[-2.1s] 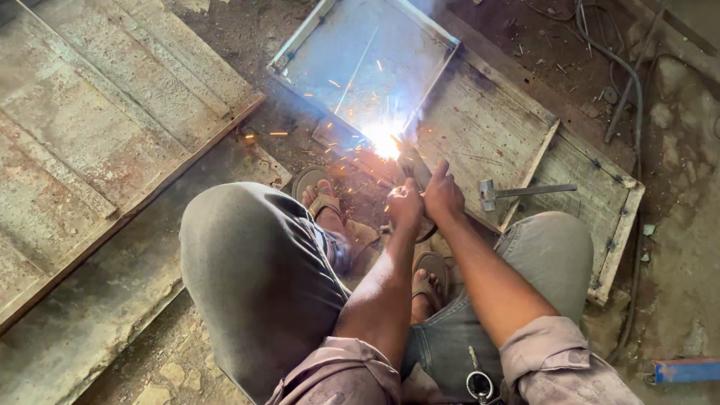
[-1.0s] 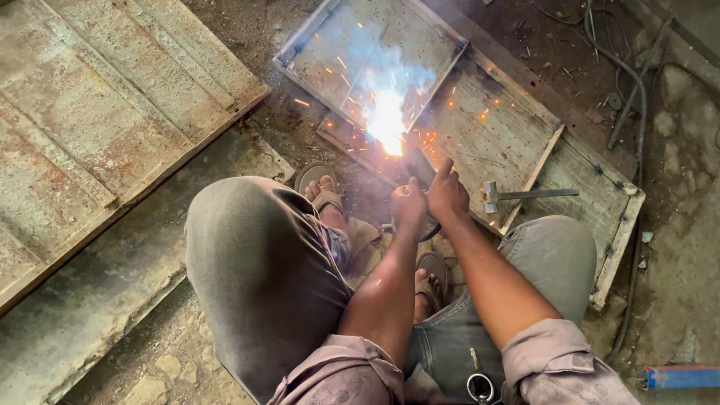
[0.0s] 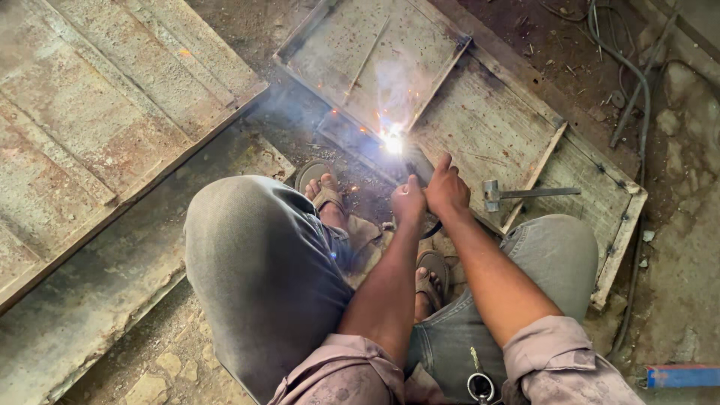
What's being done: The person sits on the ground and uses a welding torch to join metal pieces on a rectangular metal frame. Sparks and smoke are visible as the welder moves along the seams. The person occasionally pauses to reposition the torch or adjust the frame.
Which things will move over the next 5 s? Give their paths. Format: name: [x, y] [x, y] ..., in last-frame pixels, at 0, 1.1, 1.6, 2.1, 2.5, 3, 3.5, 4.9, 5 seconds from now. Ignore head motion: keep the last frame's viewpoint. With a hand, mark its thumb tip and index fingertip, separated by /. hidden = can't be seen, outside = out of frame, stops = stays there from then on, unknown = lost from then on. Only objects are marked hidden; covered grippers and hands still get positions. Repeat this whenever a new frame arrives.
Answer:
welding electrode holder with orange tip and cable: [419, 164] [428, 161] [437, 159] [441, 161] [443, 162] [446, 162] [427, 168] [429, 177] [430, 175]
left hand: [413, 169]/[420, 184] [433, 160]/[429, 179] [453, 163]/[445, 183] [464, 162]/[446, 182] [463, 159]/[446, 180] [446, 162]/[439, 185] [426, 178]/[419, 191] [427, 181]/[419, 195] [434, 182]/[424, 194]
right hand: [417, 181]/[452, 154] [419, 176]/[454, 173] [427, 170]/[444, 186] [434, 169]/[433, 188] [446, 161]/[438, 182] [432, 176]/[458, 177] [439, 188]/[448, 183] [427, 197]/[453, 186] [424, 200]/[451, 186]

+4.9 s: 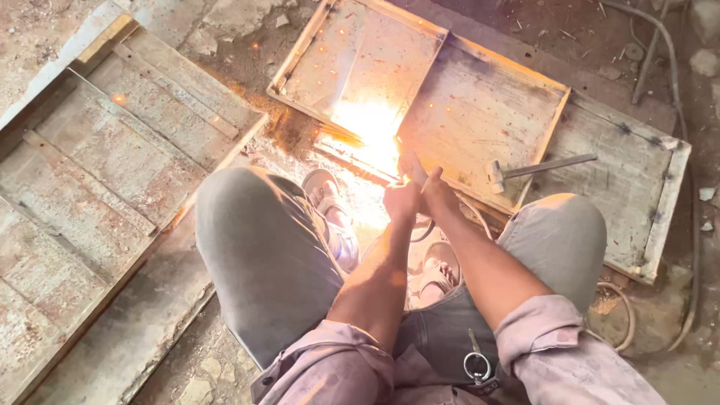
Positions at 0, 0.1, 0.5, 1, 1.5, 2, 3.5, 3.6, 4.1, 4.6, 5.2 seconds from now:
left hand: [408, 171]/[406, 186] [414, 171]/[411, 185] [407, 172]/[405, 188] [414, 170]/[410, 186] [416, 184]/[413, 189] [414, 172]/[408, 184] [426, 155]/[418, 169] stops
right hand: [413, 187]/[439, 172] [412, 190]/[437, 173] [411, 187]/[438, 175] [406, 189]/[437, 174] [410, 187]/[437, 173] [412, 189]/[439, 174] [412, 168]/[442, 169] [413, 168]/[442, 169] [412, 168]/[438, 174] [413, 160]/[442, 166] [410, 163]/[423, 188]

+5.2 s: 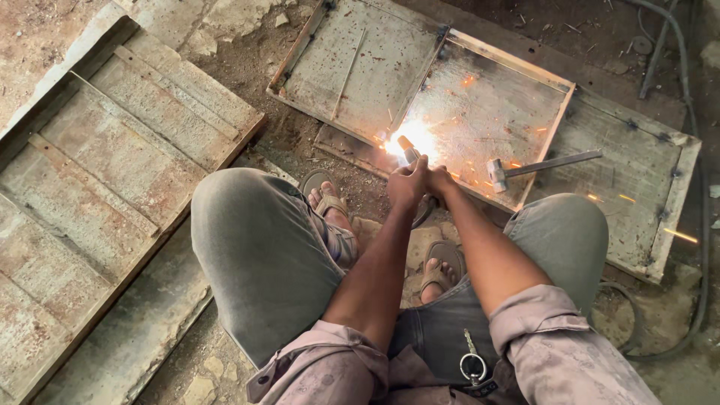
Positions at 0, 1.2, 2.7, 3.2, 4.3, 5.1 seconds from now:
welding electrode holder with orange tip and cable: [412, 156] [411, 157] [410, 157] [418, 150] [550, 156] [555, 255]
left hand: [427, 155]/[417, 170] [424, 159]/[416, 173] [416, 163]/[411, 174] [423, 159]/[414, 170] [546, 183]/[524, 185] [549, 247]/[546, 261]
right hand: [408, 164]/[422, 188] [408, 164]/[435, 167] [404, 165]/[426, 172] [407, 159]/[434, 164] [533, 176]/[513, 182] [535, 260]/[519, 270]

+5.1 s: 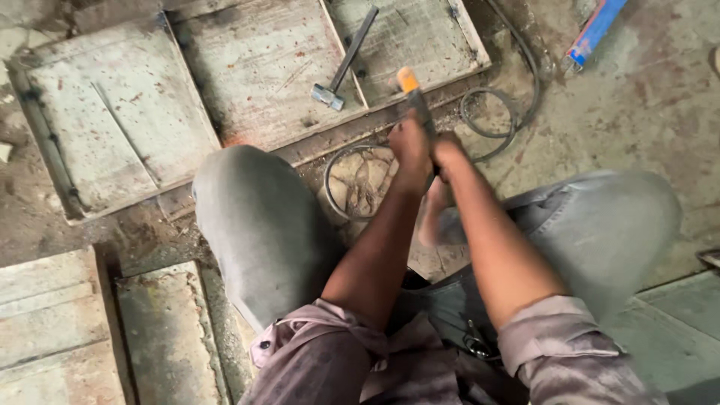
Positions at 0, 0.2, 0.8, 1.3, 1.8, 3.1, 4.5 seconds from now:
welding electrode holder with orange tip and cable: [419, 107] [401, 127] [398, 113] [402, 133] [394, 123] [393, 120] [393, 117]
left hand: [410, 106]/[419, 116] [407, 123]/[407, 144] [398, 124]/[400, 132] [394, 133]/[393, 143] [393, 128]/[392, 138] [388, 119]/[388, 134] [388, 123]/[391, 137]
right hand: [410, 125]/[409, 141] [402, 149]/[408, 160] [396, 124]/[422, 113] [396, 137]/[415, 126] [391, 136]/[415, 128] [394, 137]/[415, 124] [388, 127]/[415, 110]

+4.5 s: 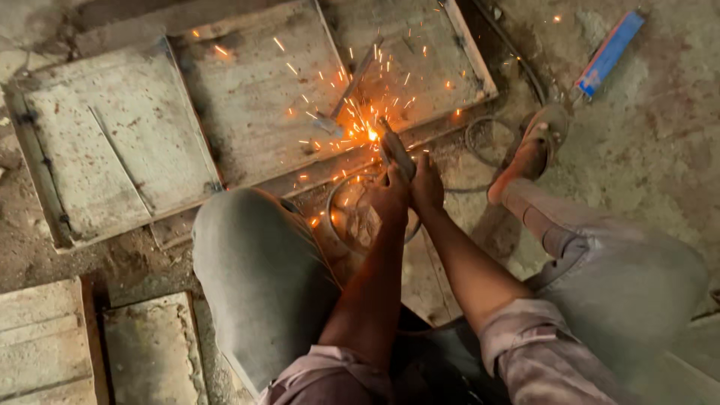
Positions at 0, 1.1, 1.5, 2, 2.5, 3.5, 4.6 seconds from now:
welding electrode holder with orange tip and cable: [397, 152] [395, 152] [398, 156] [398, 141] [459, 135] [521, 49] [387, 36]
left hand: [393, 159]/[395, 171] [395, 161]/[402, 168] [396, 163]/[402, 169] [412, 152]/[401, 163] [451, 168]/[439, 162] [469, 171]/[455, 172] outside/[367, 11]
right hand: [392, 163]/[421, 146] [396, 155]/[419, 156] [393, 158]/[423, 153] [417, 124]/[392, 148] [434, 132]/[435, 140] [496, 51]/[510, 58] unknown

